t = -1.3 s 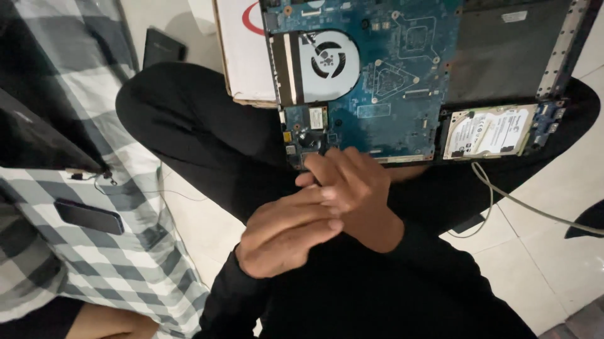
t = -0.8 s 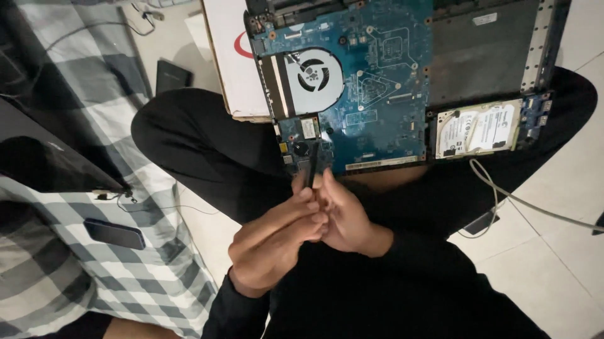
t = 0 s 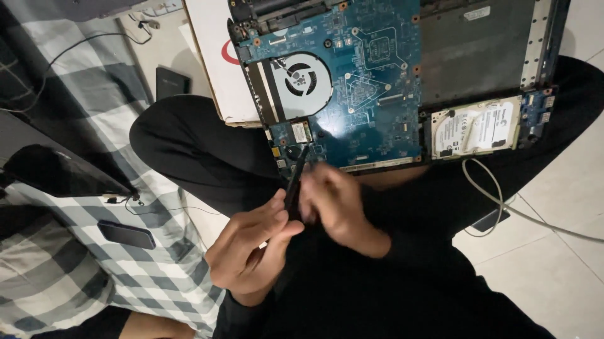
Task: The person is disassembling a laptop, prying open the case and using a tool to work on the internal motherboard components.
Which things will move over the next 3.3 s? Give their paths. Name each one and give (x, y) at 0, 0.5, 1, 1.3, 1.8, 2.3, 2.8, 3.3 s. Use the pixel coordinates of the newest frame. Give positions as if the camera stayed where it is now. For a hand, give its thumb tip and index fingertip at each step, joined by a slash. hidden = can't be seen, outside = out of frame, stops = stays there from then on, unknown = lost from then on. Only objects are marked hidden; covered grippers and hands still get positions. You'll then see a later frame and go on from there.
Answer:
left hand: (304, 227)/(282, 216) (295, 221)/(273, 218) (294, 225)/(282, 223) (285, 231)/(285, 229) (280, 232)/(264, 231) (277, 241)/(278, 232) (278, 232)/(260, 229) (285, 231)/(264, 231)
right hand: (305, 182)/(311, 202) (269, 230)/(254, 194) (251, 200)/(283, 202) (257, 207)/(276, 204) (240, 194)/(278, 211) (254, 225)/(280, 217) (242, 205)/(274, 215) (242, 208)/(274, 213)

